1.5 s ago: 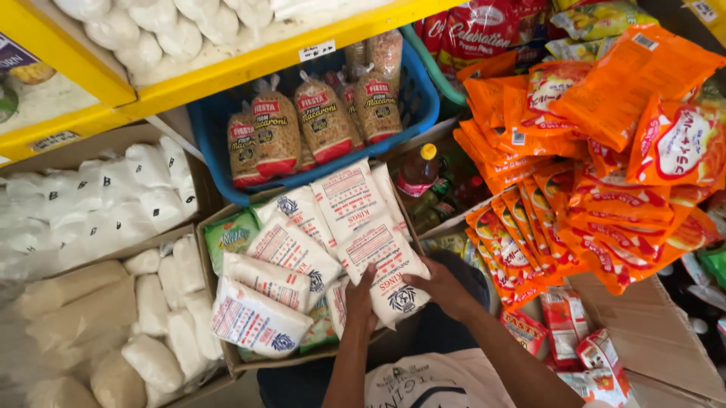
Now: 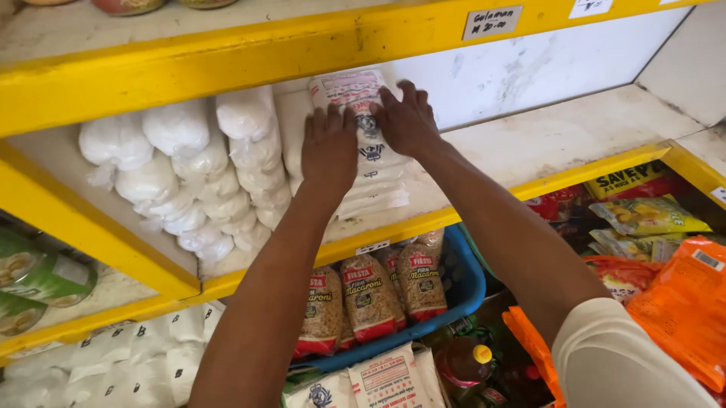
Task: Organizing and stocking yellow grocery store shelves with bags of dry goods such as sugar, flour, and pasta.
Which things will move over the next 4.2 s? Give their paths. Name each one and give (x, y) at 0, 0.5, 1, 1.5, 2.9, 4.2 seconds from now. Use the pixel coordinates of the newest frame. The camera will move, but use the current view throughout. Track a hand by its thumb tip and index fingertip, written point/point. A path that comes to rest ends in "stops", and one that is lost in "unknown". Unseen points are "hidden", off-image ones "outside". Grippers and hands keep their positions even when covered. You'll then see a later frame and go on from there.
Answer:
white Kings flour bag: (355, 104) (355, 111) (359, 120) (362, 115) hidden hidden
left hand: (344, 145)/(346, 111) (361, 115)/(348, 89) (366, 121)/(349, 97) (365, 123)/(349, 101) outside outside
right hand: (373, 111)/(382, 88) (366, 104)/(360, 86) (373, 119)/(362, 96) (373, 124)/(362, 98) outside outside

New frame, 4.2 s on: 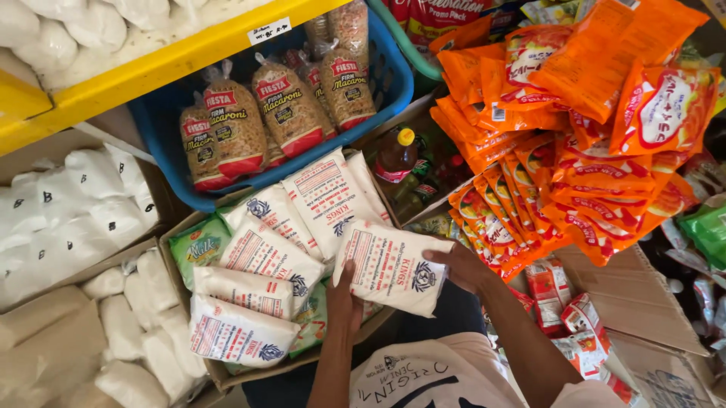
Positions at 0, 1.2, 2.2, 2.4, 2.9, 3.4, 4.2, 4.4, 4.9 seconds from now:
white Kings flour bag: (391, 267) (307, 15) outside outside outside outside hidden hidden hidden
left hand: (349, 264)/(355, 256) outside outside outside outside outside (305, 247)/(309, 230) (333, 272)/(341, 270) (319, 275)/(335, 270)
right hand: (425, 255)/(414, 238) (340, 13)/outside outside outside outside outside (306, 176)/(301, 156) (358, 241)/(358, 222) (360, 237)/(359, 236)

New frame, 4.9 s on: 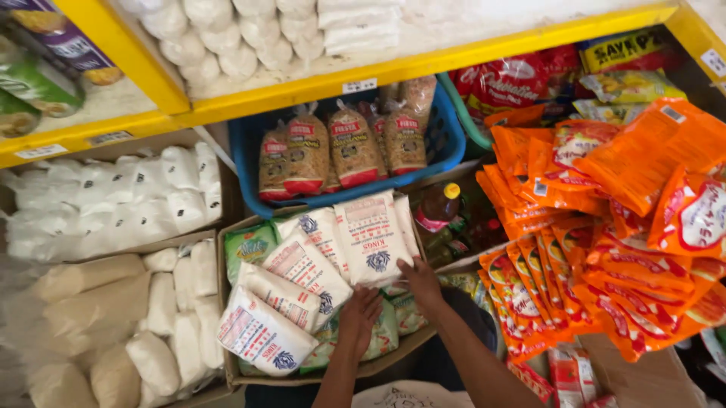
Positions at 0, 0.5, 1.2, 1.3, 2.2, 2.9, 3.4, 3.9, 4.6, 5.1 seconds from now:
white Kings flour bag: (372, 238) (396, 286) (396, 273) (399, 260) (421, 7) outside (417, 0) stops
white Kings flour bag: (307, 269) (307, 269) (307, 269) (307, 269) (307, 269) (307, 269) (307, 269) (307, 269) (331, 291) (382, 315)
left hand: (357, 288)/(369, 287) (373, 277)/(383, 269) (385, 265)/(387, 255) (387, 250)/(390, 241) (426, 17)/outside (418, 37)/(405, 7) (378, 224)/(378, 220) (372, 327)/(373, 322) (341, 325)/(354, 318) (362, 311)/(362, 298)
right hand: (399, 260)/(397, 260) (428, 289)/(418, 281) (422, 284)/(416, 276) (426, 272)/(420, 262) outside (434, 1)/outside (413, 65)/(428, 32) (370, 268)/(366, 255) (365, 287)/(370, 282) (404, 312)/(401, 296)

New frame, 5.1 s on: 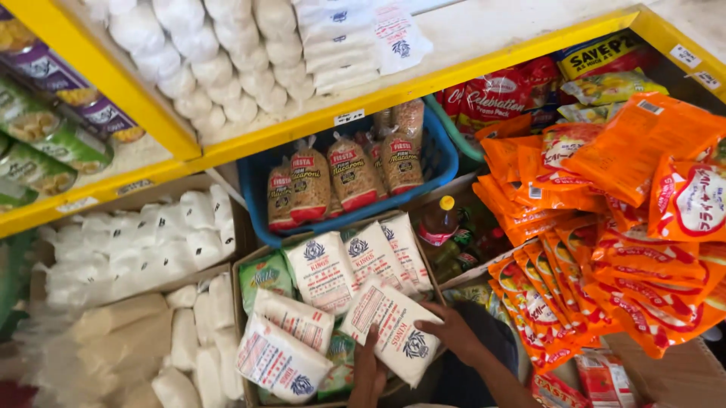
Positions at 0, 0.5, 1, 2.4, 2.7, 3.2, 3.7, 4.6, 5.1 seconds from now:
white Kings flour bag: (392, 329) (403, 308) (440, 166) (403, 0) outside outside outside (407, 30) (407, 30)
left hand: (375, 327)/(375, 315) (387, 301)/(388, 290) (428, 152)/(413, 136) (423, 59)/outside (426, 58)/(405, 4) (423, 64)/(401, 4) (419, 56)/(402, 5) (387, 263)/(387, 264) (368, 368)/(374, 366)
right hand: (416, 325)/(412, 310) (425, 309)/(421, 296) (473, 188)/(473, 174) (431, 11)/outside (432, 11)/outside (429, 10)/outside (423, 24)/(422, 3) (422, 221)/(420, 197) (366, 348)/(360, 334)

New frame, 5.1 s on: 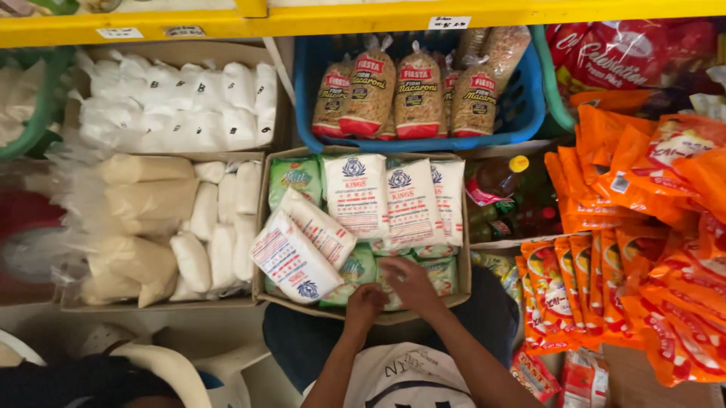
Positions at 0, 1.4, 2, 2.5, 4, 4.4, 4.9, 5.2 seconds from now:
white Kings flour bag: (295, 260) (354, 249) (378, 261) (425, 197) outside outside outside outside
left hand: (378, 292)/(383, 292) (361, 286)/(378, 275) (371, 277)/(369, 265) (407, 217)/(408, 207) outside outside outside outside
right hand: (387, 273)/(383, 259) (402, 263)/(401, 262) (416, 258)/(414, 257) (453, 218)/(449, 208) outside outside outside outside

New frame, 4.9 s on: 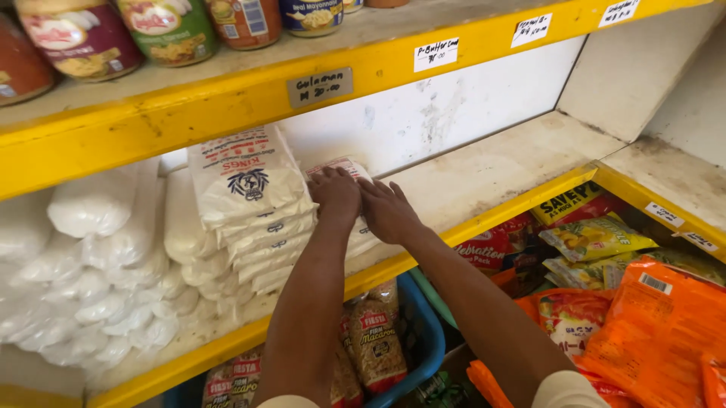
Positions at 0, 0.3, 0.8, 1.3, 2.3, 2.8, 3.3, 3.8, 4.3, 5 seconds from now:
white Kings flour bag: (346, 189) (330, 183) (336, 224) (336, 224) (336, 224) (336, 224) (336, 224) (336, 224) (336, 224) hidden
white Kings flour bag: outside outside outside outside outside outside outside outside (360, 252) (300, 194)
left hand: (348, 184)/(330, 165) (348, 222)/(345, 210) (316, 380)/(309, 351) outside outside outside outside outside (341, 201)/(341, 206) (334, 171)/(306, 153)
right hand: (363, 210)/(353, 183) (357, 220)/(346, 186) (332, 402)/(321, 365) outside outside outside outside outside (399, 271)/(413, 233) (346, 206)/(344, 181)

